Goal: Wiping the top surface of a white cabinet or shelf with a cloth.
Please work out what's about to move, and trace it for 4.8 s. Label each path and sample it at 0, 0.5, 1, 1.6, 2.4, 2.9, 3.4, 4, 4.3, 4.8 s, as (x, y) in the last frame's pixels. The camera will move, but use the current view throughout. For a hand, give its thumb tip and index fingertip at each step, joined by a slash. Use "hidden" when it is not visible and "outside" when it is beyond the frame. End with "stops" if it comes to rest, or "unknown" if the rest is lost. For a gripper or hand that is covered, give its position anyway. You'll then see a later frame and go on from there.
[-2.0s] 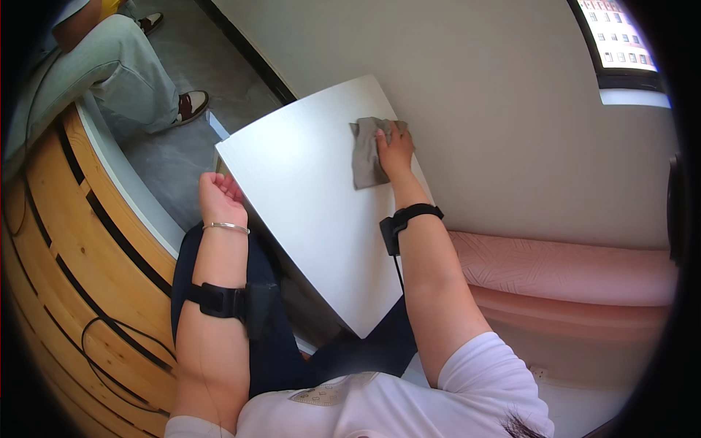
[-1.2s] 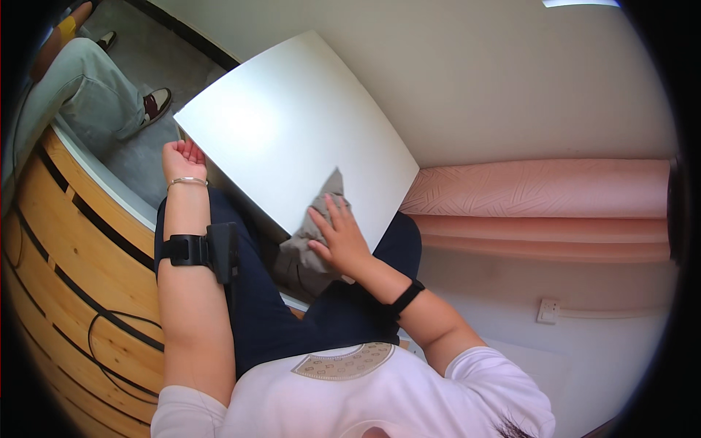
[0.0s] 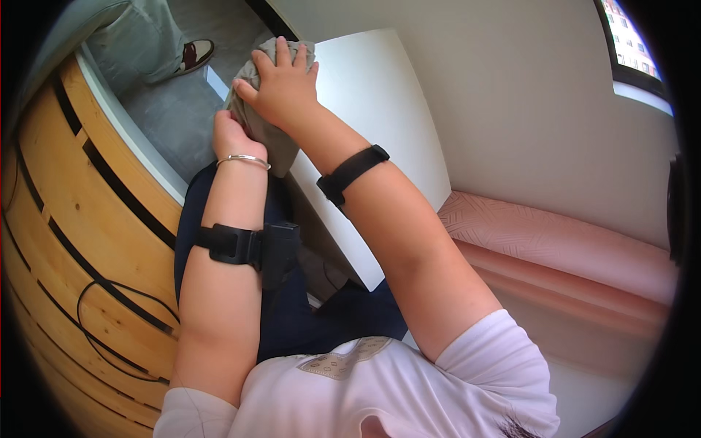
grey cleaning cloth: (266, 99) (345, 69) (398, 107) (398, 219) (367, 252) (406, 179) (421, 150) (364, 202) (348, 213) (374, 147)
right hand: (241, 86)/(263, 50) (343, 38)/(360, 26) (408, 82)/(421, 80) (412, 206)/(427, 205) (361, 243)/(386, 224) (411, 157)/(428, 154) (429, 130)/(441, 130) (354, 187)/(379, 162) (335, 198)/(360, 169) (375, 121)/(396, 112)

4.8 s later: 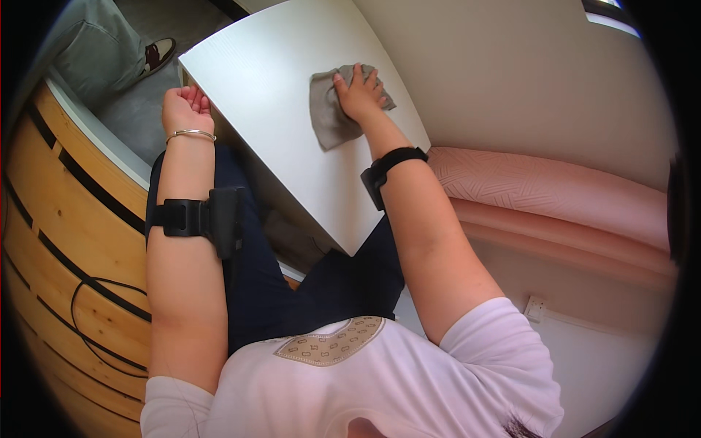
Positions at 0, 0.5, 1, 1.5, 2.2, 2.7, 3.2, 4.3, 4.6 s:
grey cleaning cloth: (342, 104) (368, 63) (374, 60) (276, 104) (251, 26) (259, 13) (269, 64) (252, 109) (249, 90)
left hand: (181, 88)/(186, 86) (179, 89)/(183, 90) (183, 81)/(187, 81) (188, 81)/(193, 82) (192, 79)/(197, 83) (195, 70)/(208, 68) (185, 63)/(198, 58) (182, 72)/(189, 73) (186, 74)/(190, 77)
right hand: (337, 76)/(361, 65) (365, 39)/(385, 35) (368, 38)/(389, 34) (244, 101)/(265, 58) outside outside (251, 50)/(262, 22) (228, 86)/(232, 50) (223, 57)/(231, 24)

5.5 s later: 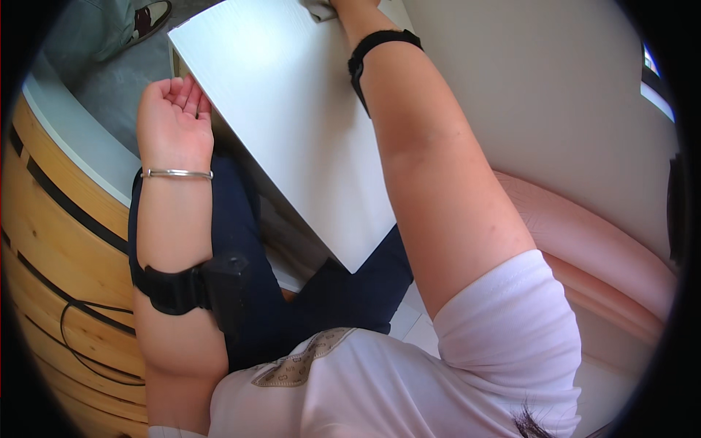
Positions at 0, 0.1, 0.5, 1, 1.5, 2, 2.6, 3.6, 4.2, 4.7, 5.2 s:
grey cleaning cloth: (322, 9) (337, 8) (377, 12) (407, 131) (351, 191) (341, 98) (392, 35) (320, 191) (341, 81) (351, 67) (351, 65)
left hand: (172, 78)/(179, 80) (174, 77)/(180, 80) (172, 78)/(179, 78) (164, 71)/(169, 72) (157, 58)/(163, 56) (163, 68)/(170, 70) (169, 71)/(175, 73) (175, 62)/(182, 59) (178, 61)/(188, 60) (173, 67)/(182, 64) (173, 64)/(181, 62)
right hand: outside outside outside (412, 120)/(426, 118) (332, 188)/(353, 163) (332, 86)/(350, 63) (402, 11)/(413, 7) (311, 190)/(329, 165) (344, 57)/(359, 40) (369, 24)/(383, 19) (375, 22)/(389, 19)

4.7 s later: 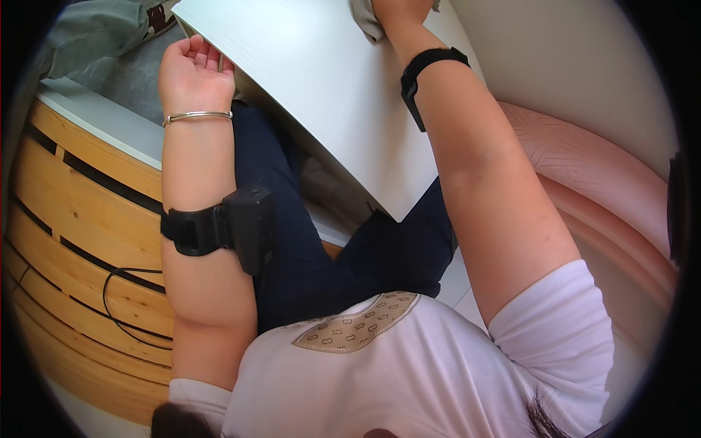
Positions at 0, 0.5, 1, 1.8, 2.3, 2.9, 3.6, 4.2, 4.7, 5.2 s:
grey cleaning cloth: (372, 15) (372, 15) (346, 73) (243, 8) (216, 4) (330, 113) (289, 33) outside (396, 98) (387, 169)
left hand: (189, 42)/(197, 38) (190, 40)/(198, 37) (193, 36)/(195, 37) (201, 44)/(209, 49) (198, 47)/(211, 36) (187, 45)/(200, 38) (196, 47)/(199, 54) (201, 40)/(203, 52) (195, 39)/(200, 44) (193, 41)/(199, 44)
right hand: outside outside (331, 67)/(350, 41) (224, 2)/outside outside (314, 133)/(315, 91) (254, 33)/outside outside (373, 108)/(402, 60) (369, 180)/(397, 124)

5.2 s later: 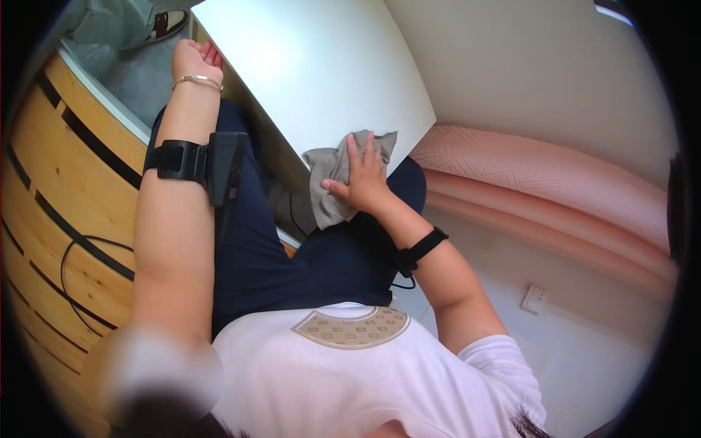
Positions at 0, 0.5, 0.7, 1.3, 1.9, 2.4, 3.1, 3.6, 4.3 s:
grey cleaning cloth: (343, 175) (361, 91) (370, 69) (384, 49) (390, 46) (353, 175) (369, 125) (391, 72) (387, 79)
left hand: (195, 42)/(200, 44) (197, 48)/(199, 50) (193, 47)/(197, 49) (193, 47)/(196, 51) (201, 41)/(204, 44) (201, 41)/(207, 42) (203, 45)/(209, 47) (201, 48)/(205, 50) (248, 13)/(249, 15)
right hand: (326, 185)/(353, 135) (346, 80)/(385, 63) (359, 55)/(394, 45) (380, 30)/(395, 35) (384, 33)/(412, 31) (337, 175)/(368, 139) (361, 108)/(395, 95) (388, 54)/(414, 53) (396, 50)/(419, 60)

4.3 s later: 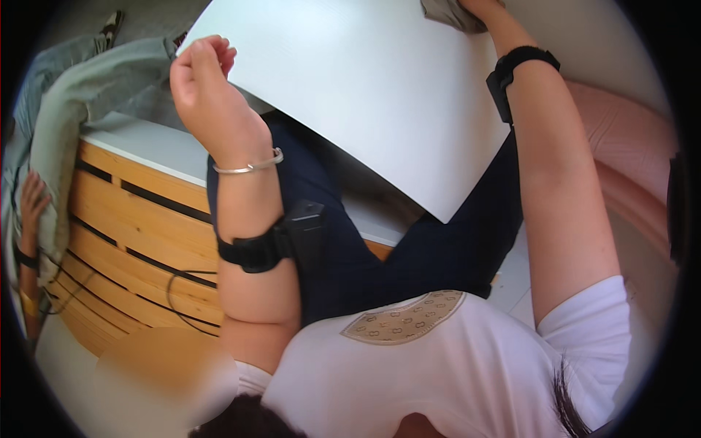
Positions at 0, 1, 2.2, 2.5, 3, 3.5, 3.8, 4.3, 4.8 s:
grey cleaning cloth: (452, 12) hidden (451, 10) (445, 35) (378, 106) (320, 36) outside (323, 54) (385, 128)
left hand: (196, 46)/(207, 41) (309, 37)/(301, 35) (301, 32)/(301, 30) (299, 28)/(301, 26) (276, 29)/(279, 27) (225, 32)/(229, 44) (212, 53)/(214, 64) (198, 61)/(208, 67) (200, 82)/(205, 79)

